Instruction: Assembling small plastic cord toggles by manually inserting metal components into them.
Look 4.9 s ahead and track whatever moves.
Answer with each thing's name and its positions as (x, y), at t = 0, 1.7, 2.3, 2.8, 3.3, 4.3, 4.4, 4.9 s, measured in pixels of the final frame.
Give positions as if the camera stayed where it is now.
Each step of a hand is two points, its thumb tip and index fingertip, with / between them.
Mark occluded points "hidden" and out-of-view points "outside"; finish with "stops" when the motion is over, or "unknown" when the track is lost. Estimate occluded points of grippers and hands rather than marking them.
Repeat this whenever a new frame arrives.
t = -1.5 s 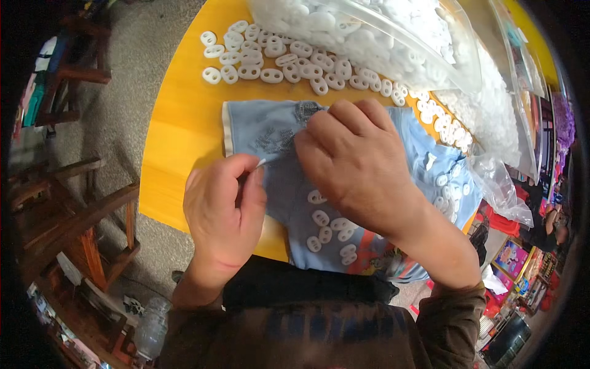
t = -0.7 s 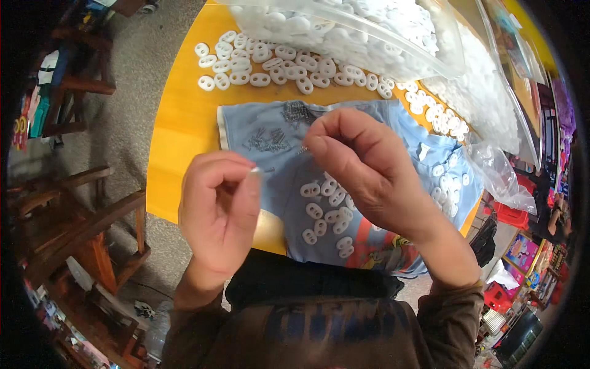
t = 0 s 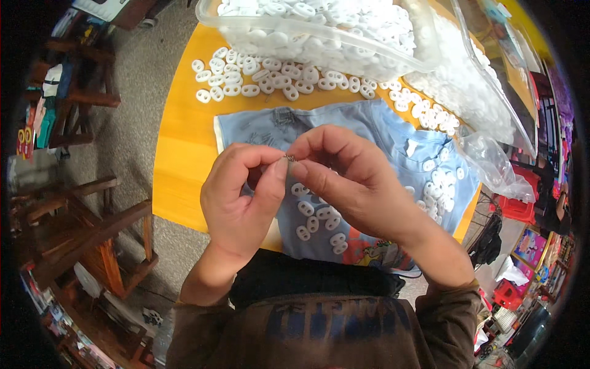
white plastic toggle plunger: (284, 158) hidden hidden (387, 267) (383, 272) (386, 273) (385, 272) (380, 266)
small metal spring: (291, 159) hidden (391, 271) (391, 272) (391, 272) hidden hidden (385, 268)
left hand: (280, 164)/(276, 159) (311, 230)/(315, 229) (372, 273)/(381, 262) (380, 270)/(389, 256) (378, 277)/(384, 264) (379, 278)/(385, 271) (379, 278)/(385, 271) (374, 270)/(377, 262)
right hand: (301, 164)/(296, 168) (334, 236)/(321, 234) (401, 271)/(391, 270) (400, 282)/(396, 279) (398, 277)/(394, 274) (394, 277)/(393, 276) (394, 277)/(392, 276) (396, 276)/(399, 269)

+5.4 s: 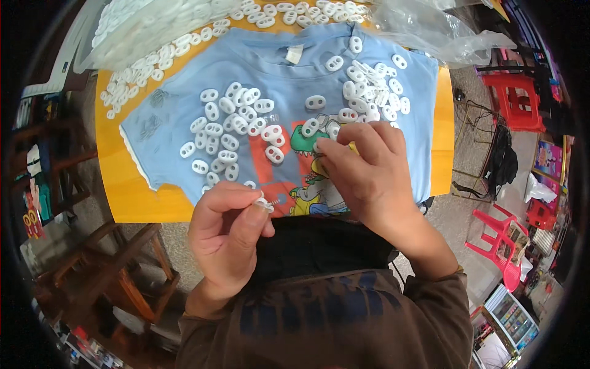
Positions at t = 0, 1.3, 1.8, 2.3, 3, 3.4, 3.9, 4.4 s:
white plastic toggle plunger: (263, 204) (288, 212) (298, 207) (297, 204) (305, 203) (308, 209) (315, 216) (319, 228)
small metal spring: (273, 203) hidden (306, 207) (308, 205) hidden hidden hidden hidden
white oval toggle shell: (319, 146) (317, 195) (321, 198) (324, 196) (315, 200) (315, 200) (318, 206) (321, 219)
left hand: (259, 210)/(252, 198) (282, 216)/(278, 202) (291, 211)/(285, 197) (292, 210)/(285, 195) (300, 210)/(297, 196) (300, 221)/(294, 182) (307, 229)/(299, 195) (312, 242)/(301, 209)
right hand: (339, 164)/(331, 147) (334, 200)/(316, 172) (332, 209)/(321, 187) (332, 200)/(318, 175) (323, 212)/(312, 190) (321, 218)/(309, 180) (318, 229)/(303, 182) (333, 240)/(304, 200)

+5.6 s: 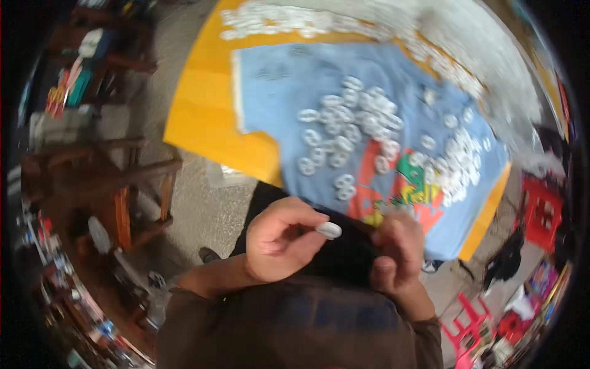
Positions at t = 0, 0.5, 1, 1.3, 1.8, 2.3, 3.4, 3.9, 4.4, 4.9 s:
white oval toggle piece: hidden hidden hidden hidden hidden (422, 189) (263, 93) (266, 92) (264, 91) (261, 86)
left hand: (317, 236)/(318, 221) (192, 176)/(189, 171) (353, 167)/(376, 159) (406, 162)/(420, 151) (414, 180)/(435, 172) (413, 196)/(425, 179) (263, 103)/(261, 86) (265, 102)/(264, 85) (263, 99)/(262, 83) (263, 98)/(262, 78)
right hand: (375, 261)/(390, 218) (379, 244)/(374, 232) (418, 238)/(425, 226) (414, 233)/(427, 218) (408, 231)/(423, 215) (423, 222)/(440, 200) (347, 80)/(328, 59) (311, 91)/(305, 80) (300, 89)/(304, 83) (320, 86)/(328, 61)

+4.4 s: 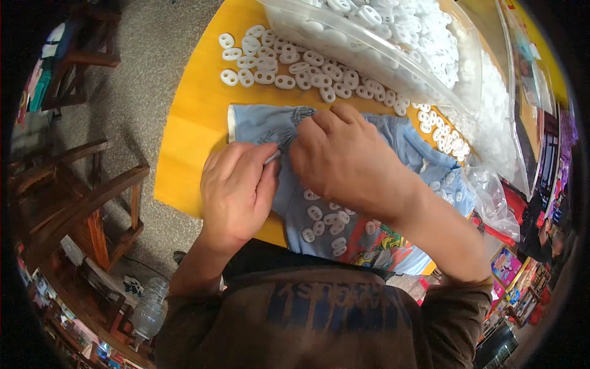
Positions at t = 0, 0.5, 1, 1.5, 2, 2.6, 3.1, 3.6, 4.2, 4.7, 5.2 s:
white oval toggle piece: (273, 157) (276, 163) (324, 192) (373, 222) (415, 249) (402, 203) hidden hidden hidden hidden hidden
small metal spring: hidden (339, 193) (387, 236) (411, 244) (421, 249) (405, 261) (399, 266) stops
left hand: (271, 164)/(272, 148) (277, 175)/(279, 156) (368, 239)/(384, 234) (395, 241)/(408, 237) (408, 256)/(418, 237) (394, 206)/(405, 199) (411, 221)/(422, 215) (422, 220)/(431, 215) (425, 217)/(436, 211) (418, 222)/(427, 219) (426, 211)/(436, 207)
right hand: (313, 162)/(318, 156) (350, 198)/(361, 170) (393, 240)/(405, 208) (420, 244)/(408, 241) (429, 252)/(419, 246) (406, 263)/(410, 261) (399, 264)/(406, 266) stops

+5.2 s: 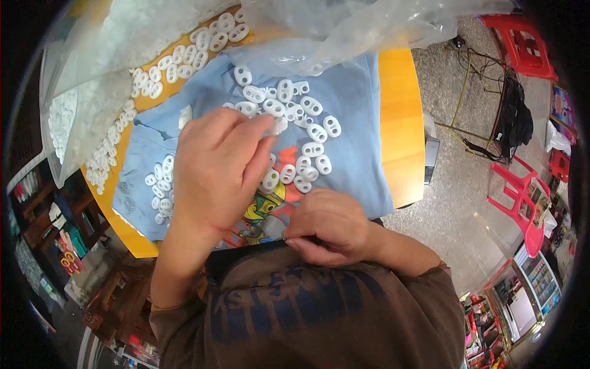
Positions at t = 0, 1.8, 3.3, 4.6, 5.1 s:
small metal spring: (285, 239) (231, 202) (233, 222) (239, 232) (217, 244)
white plastic toggle plunger: hidden (239, 209) (228, 217) (233, 228) (209, 244)
left hand: (266, 140)/(268, 125) (240, 220)/(230, 211) (226, 225)/(216, 208) (229, 236)/(221, 216) (208, 248)/(200, 238)
right hand: (293, 237)/(292, 232) (246, 208)/(235, 195) (243, 229)/(236, 221) (251, 235)/(238, 229) (245, 235)/(229, 219)

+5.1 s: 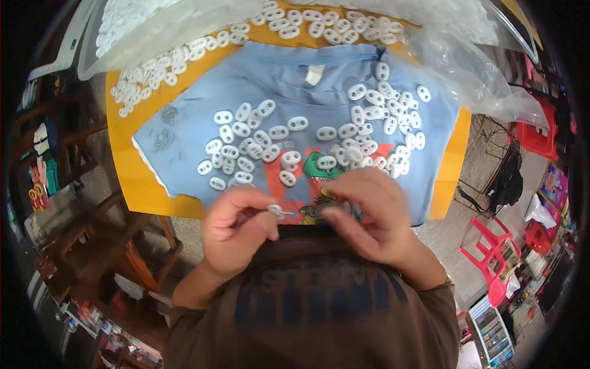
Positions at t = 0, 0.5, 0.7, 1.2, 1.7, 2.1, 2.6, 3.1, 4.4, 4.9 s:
small metal spring: (288, 213) (241, 198) (251, 190) hidden hidden hidden hidden hidden hidden hidden
white plastic toggle plunger: (276, 211) (232, 195) (241, 188) (303, 182) (312, 180) (322, 183) (332, 196) (337, 203) hidden (216, 220)
white oval toggle shell: (326, 133) (299, 122) (303, 133) (329, 166) (337, 170) (326, 172) (335, 184) (342, 190) hidden (223, 213)
left hand: (270, 216)/(270, 202) (229, 200)/(223, 184) (237, 195)/(231, 175) (297, 191)/(301, 163) (305, 188)/(310, 165) (317, 196)/(313, 150) (318, 204)/(325, 161) (327, 209)/(333, 162) (344, 226)/(340, 202) (218, 232)/(207, 216)
right hand: (333, 208)/(332, 186) (323, 131)/(305, 110) (313, 141)/(306, 121) (349, 168)/(325, 140) (347, 188)/(343, 151) (347, 189)/(336, 152) (360, 192)/(351, 177) (345, 222)/(341, 180) (362, 222)/(358, 198) (312, 215)/(305, 187)

